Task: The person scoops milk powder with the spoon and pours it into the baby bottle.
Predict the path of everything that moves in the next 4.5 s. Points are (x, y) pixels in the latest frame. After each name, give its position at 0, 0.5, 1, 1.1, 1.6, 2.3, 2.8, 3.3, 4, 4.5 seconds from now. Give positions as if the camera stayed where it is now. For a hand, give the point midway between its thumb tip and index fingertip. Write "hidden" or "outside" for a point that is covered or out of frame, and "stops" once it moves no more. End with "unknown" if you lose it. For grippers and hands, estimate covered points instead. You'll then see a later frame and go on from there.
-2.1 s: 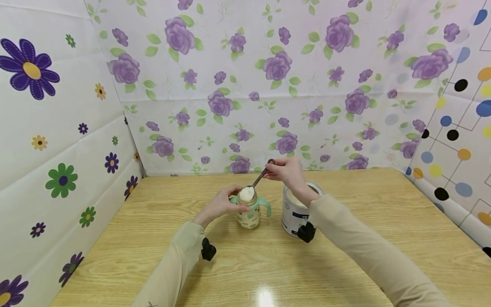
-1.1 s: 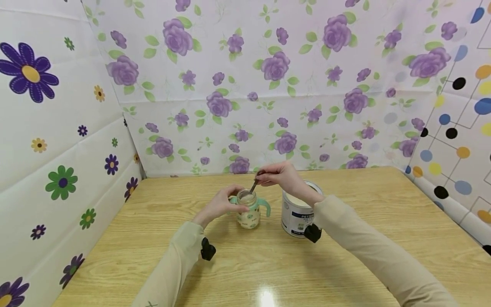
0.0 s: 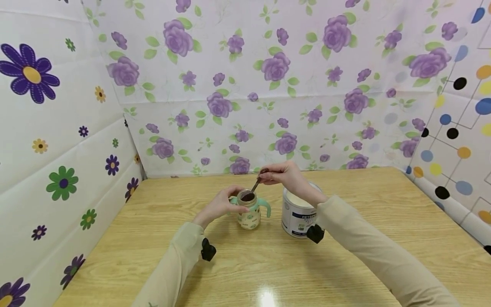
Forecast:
dark brown spoon: (255, 186) (258, 179) (268, 169) (271, 168) (293, 159) (313, 165) (315, 171) (310, 178) (305, 181) (300, 190)
left hand: (244, 199) (245, 199) (244, 198) (244, 197) (247, 184) (275, 185) (286, 190) (287, 192) (292, 196) (293, 196)
right hand: (259, 173) (268, 165) (282, 157) (286, 156) (305, 148) (322, 153) (321, 160) (313, 168) (307, 174) (300, 181)

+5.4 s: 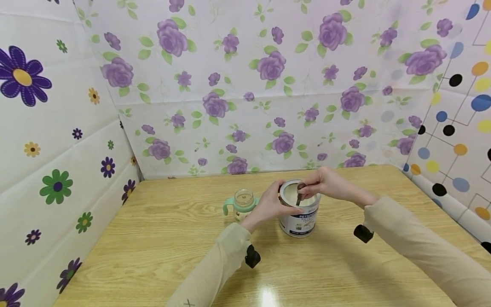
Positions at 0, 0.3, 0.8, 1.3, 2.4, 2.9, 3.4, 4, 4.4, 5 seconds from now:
dark brown spoon: (299, 198) (300, 198) (304, 196) (306, 194) (309, 182) (309, 178) (310, 178) (312, 177) (314, 175) (309, 169)
left hand: (290, 196) (290, 196) (289, 196) (289, 195) (290, 196) (290, 195) (290, 195) (289, 195) (283, 189) (262, 180)
right hand: (296, 190) (297, 189) (301, 186) (304, 183) (318, 169) (318, 165) (315, 164) (322, 164) (322, 161) (319, 156)

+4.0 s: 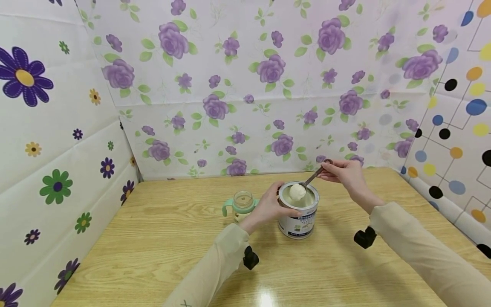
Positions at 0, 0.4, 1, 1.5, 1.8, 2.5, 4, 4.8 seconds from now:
dark brown spoon: (311, 178) (313, 176) (308, 171) (295, 168) (284, 167) (265, 172) (251, 182) (249, 189)
left hand: (288, 196) (282, 190) (261, 181) (242, 181) (236, 185) (236, 195) (238, 200) (238, 200)
right hand: (321, 166) (321, 162) (318, 158) (305, 156) (294, 155) (276, 158) (255, 168) (253, 176)

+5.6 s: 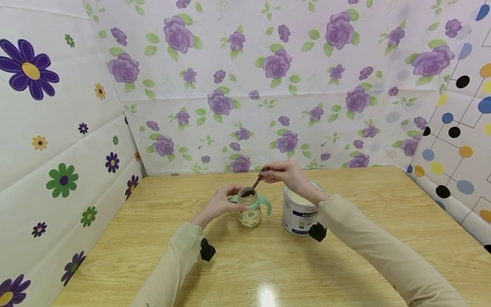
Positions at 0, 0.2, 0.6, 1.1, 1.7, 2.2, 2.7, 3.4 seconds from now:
dark brown spoon: (255, 184) (256, 182) (256, 183) (260, 173) (283, 164) (309, 168) (309, 183) (306, 189)
right hand: (260, 172) (261, 172) (261, 170) (270, 162) (294, 152) (316, 153) (312, 166) (303, 174)

